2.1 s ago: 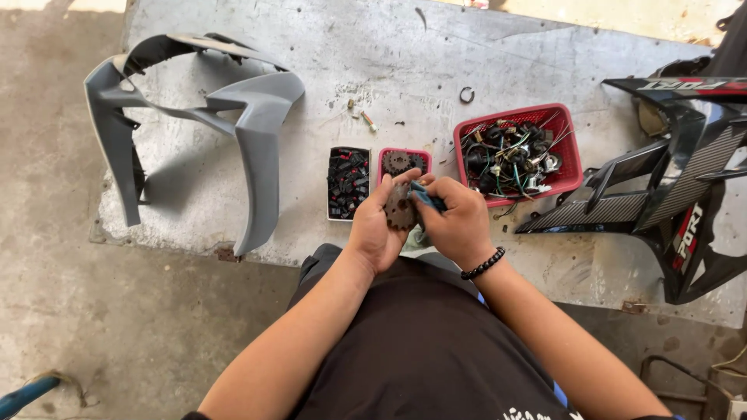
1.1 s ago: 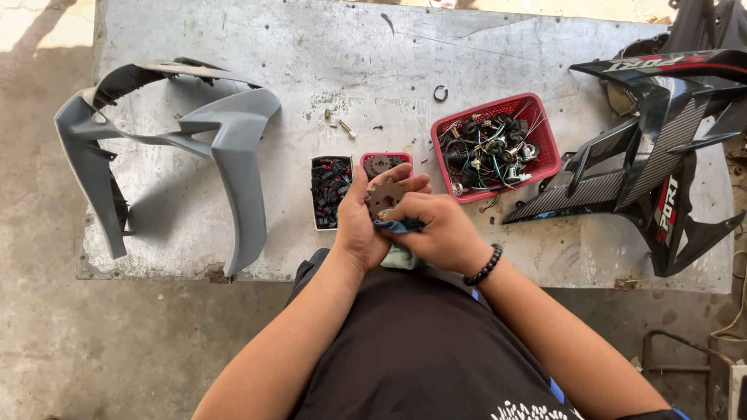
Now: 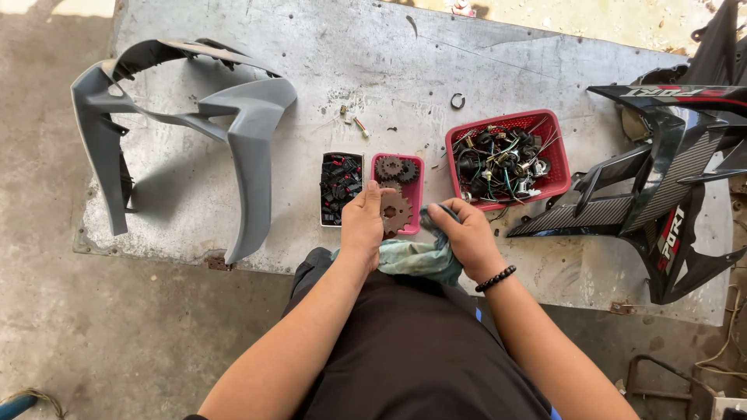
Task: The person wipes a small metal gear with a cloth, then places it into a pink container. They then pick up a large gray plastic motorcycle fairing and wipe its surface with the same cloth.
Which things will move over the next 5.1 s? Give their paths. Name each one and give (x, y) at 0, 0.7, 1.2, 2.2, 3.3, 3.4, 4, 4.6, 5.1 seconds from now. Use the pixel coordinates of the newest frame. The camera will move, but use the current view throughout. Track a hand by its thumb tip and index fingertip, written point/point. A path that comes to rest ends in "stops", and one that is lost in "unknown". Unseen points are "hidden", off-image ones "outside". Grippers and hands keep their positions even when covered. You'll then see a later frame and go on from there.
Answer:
blue-green cloth: (420, 253) (388, 273) (386, 253) (370, 245) (284, 222) (268, 215) (257, 202) (276, 146) (255, 149)
gray plastic motorcycle fairing: (183, 125) (183, 125) (183, 125) (183, 125) (227, 140) (223, 142) (234, 145) (230, 147) (211, 94)
left hand: (370, 183)/(391, 190) (384, 208)/(392, 208) (389, 208)/(377, 201) (367, 211)/(368, 209) (253, 174)/(276, 182) (248, 164)/(265, 172) (235, 163)/(247, 159) (251, 107)/(252, 106) (219, 88)/(229, 97)
right hand: (432, 208)/(428, 213) (403, 220)/(406, 211) (401, 213)/(404, 204) (376, 211)/(374, 207) (296, 172)/(297, 171) (289, 161)/(290, 162) (268, 167)/(267, 146) (288, 118)/(296, 112) (270, 93)/(276, 100)

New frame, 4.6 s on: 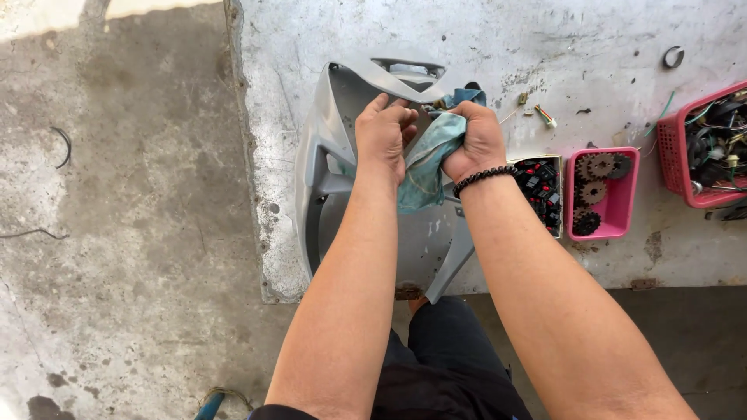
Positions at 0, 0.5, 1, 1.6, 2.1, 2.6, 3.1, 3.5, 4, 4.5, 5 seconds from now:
blue-green cloth: (431, 154) (443, 183) (439, 249) (413, 300) (474, 280) (461, 281) (479, 252) (490, 255) (482, 265) (485, 262) (492, 265)
gray plastic motorcycle fairing: (391, 175) (398, 114) (399, 77) (398, 137) (416, 196) (418, 199) (408, 204) (418, 209) (418, 210) (417, 215) (430, 213)
left hand: (408, 114)/(383, 98) (398, 111)/(394, 113) (403, 228)/(401, 236) (432, 110)/(383, 37) (449, 201)/(431, 140) (429, 214)/(415, 154) (423, 227)/(388, 160) (432, 229)/(398, 162) (433, 230)/(399, 165) (436, 238)/(404, 170) (444, 233)/(409, 167)
right hand: (449, 116)/(453, 104) (471, 107)/(470, 111) (459, 216)/(460, 206) (436, 278)/(437, 264) (473, 170)/(553, 139) (458, 211)/(502, 166) (483, 157)/(499, 111) (499, 162)/(503, 111) (484, 203)/(491, 154) (506, 166)/(505, 125) (501, 162)/(502, 126)

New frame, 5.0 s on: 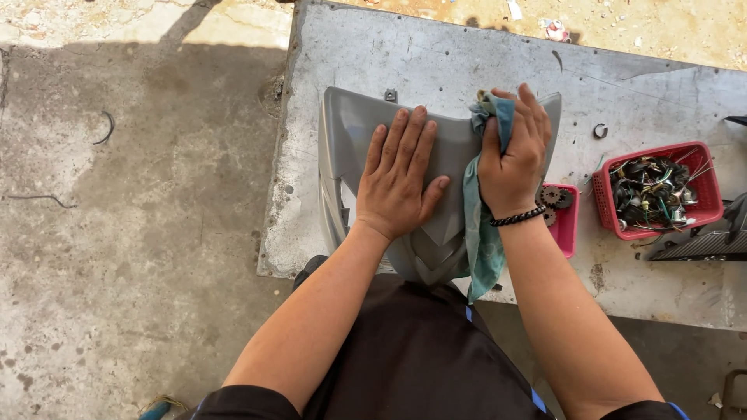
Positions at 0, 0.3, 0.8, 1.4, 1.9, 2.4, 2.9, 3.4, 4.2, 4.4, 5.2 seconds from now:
blue-green cloth: (482, 198) (486, 195) (485, 175) (482, 172) (474, 164) (475, 163) (478, 159) (479, 141) (480, 138) (478, 138) (487, 134)
gray plastic motorcycle fairing: (434, 183) (441, 177) (439, 169) (439, 160) (443, 156) (441, 152) (444, 145) (450, 133) (436, 136) (433, 138) (440, 145)
left hand: (449, 177)/(431, 121) (455, 175)/(438, 119) (456, 168)/(439, 114) (454, 158)/(440, 107) (453, 151)/(437, 97) (457, 146)/(444, 94) (464, 147)/(452, 95) (466, 142)/(454, 95) (458, 137)/(438, 90) (459, 139)/(436, 89) (460, 147)/(443, 102)
right hand: (490, 119)/(490, 97) (494, 120)/(495, 101) (495, 109)/(494, 88) (498, 108)/(495, 92) (470, 115)/(471, 91) (475, 113)/(477, 88) (482, 114)/(485, 92) (481, 118)/(487, 90) (479, 116)/(484, 91) (482, 112)/(488, 84) (491, 104)/(492, 81)

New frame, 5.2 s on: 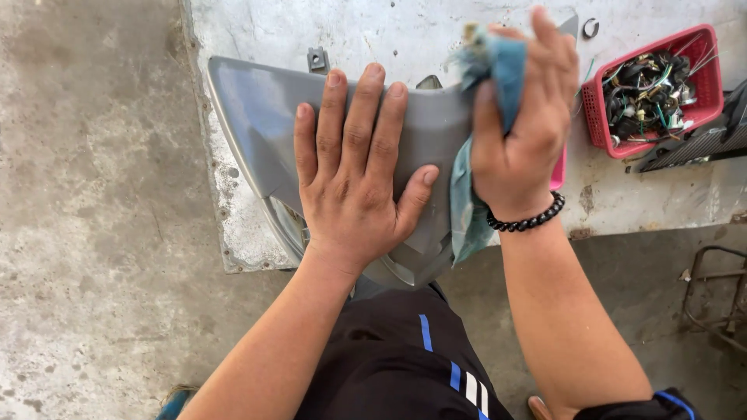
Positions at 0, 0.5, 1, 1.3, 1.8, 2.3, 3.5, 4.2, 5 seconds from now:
blue-green cloth: (477, 134) (489, 119) (476, 135) (488, 140) (488, 146) (445, 193) (465, 221) (469, 205) (453, 204)
gray plastic motorcycle fairing: (403, 161) (416, 141) (421, 151) (431, 156) (426, 167) (405, 188) (411, 222) (396, 199) (387, 197)
left hand: (435, 158)/(398, 87) (441, 130)/(408, 59) (445, 136)/(409, 64) (450, 145)/(409, 72) (440, 154)/(405, 82) (420, 147)/(393, 76) (435, 199)/(395, 126) (409, 176)/(367, 110) (410, 173)/(368, 108)
right hand: (483, 78)/(483, 37) (493, 82)/(506, 30) (467, 109)/(473, 61) (479, 103)/(488, 54) (474, 113)/(483, 64) (417, 196)/(454, 83) (441, 163)/(473, 86) (451, 132)/(459, 71) (439, 150)/(458, 82)

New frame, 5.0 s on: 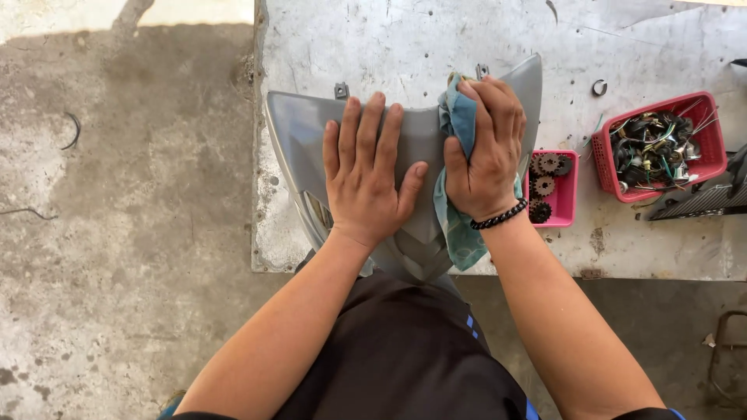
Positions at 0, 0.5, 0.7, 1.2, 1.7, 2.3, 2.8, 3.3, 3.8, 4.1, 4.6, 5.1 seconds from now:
blue-green cloth: (456, 175) (468, 157) (473, 158) (448, 181) (455, 188) (478, 176) (445, 186) (452, 180) (451, 178) (437, 190) (436, 191) (452, 180)
gray plastic motorcycle fairing: (406, 173) (418, 166) (412, 167) (402, 191) (400, 192) (401, 186) (395, 185) (389, 180) (381, 186) (399, 195) (397, 198) (397, 189)
left hand: (424, 159)/(395, 107) (425, 153)/(398, 99) (418, 153)/(390, 100) (418, 173)/(388, 115) (418, 178)/(387, 120) (414, 159)/(384, 115) (407, 157)/(379, 110) (399, 148)/(369, 98) (381, 160)/(350, 111) (408, 169)/(382, 119) (411, 177)/(383, 128) (411, 172)/(386, 122)
right hand: (445, 132)/(458, 85) (455, 141)/(471, 101) (458, 146)/(481, 90) (433, 160)/(460, 92) (441, 174)/(461, 131) (472, 151)/(482, 116) (426, 182)/(442, 137) (435, 175)/(457, 133) (436, 169)/(454, 124) (416, 175)/(436, 128) (427, 185)/(426, 140) (440, 162)/(457, 114)

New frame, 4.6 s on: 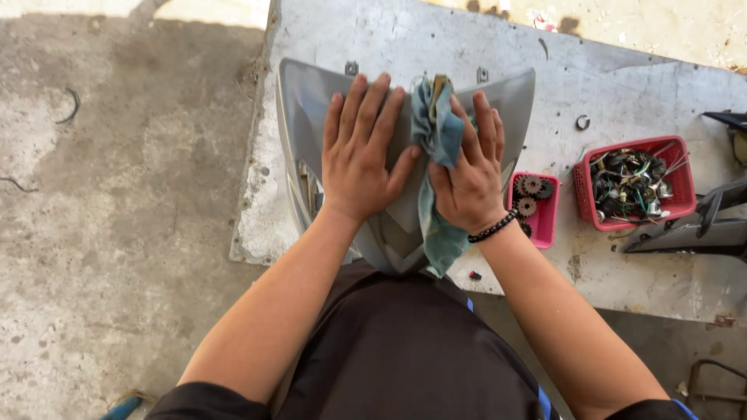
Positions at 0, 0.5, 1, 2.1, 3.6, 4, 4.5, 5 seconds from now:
blue-green cloth: (439, 163) (453, 158) (474, 156) (423, 169) (446, 161) (464, 143) (478, 150) (428, 216)
gray plastic motorcycle fairing: (403, 163) (402, 158) (405, 159) (404, 162) (404, 149) (409, 148) stops
left hand: (418, 142)/(400, 89) (419, 139)/(402, 85) (418, 136)/(401, 81) (417, 142)/(399, 85) (422, 131)/(405, 78) stops
right hand: (431, 158)/(435, 112) (444, 141)/(465, 94) (470, 131)/(491, 97) (421, 143)/(416, 120) (434, 168)/(445, 123) (455, 117)/(472, 76) (470, 130)/(472, 119) (421, 207)/(428, 206)

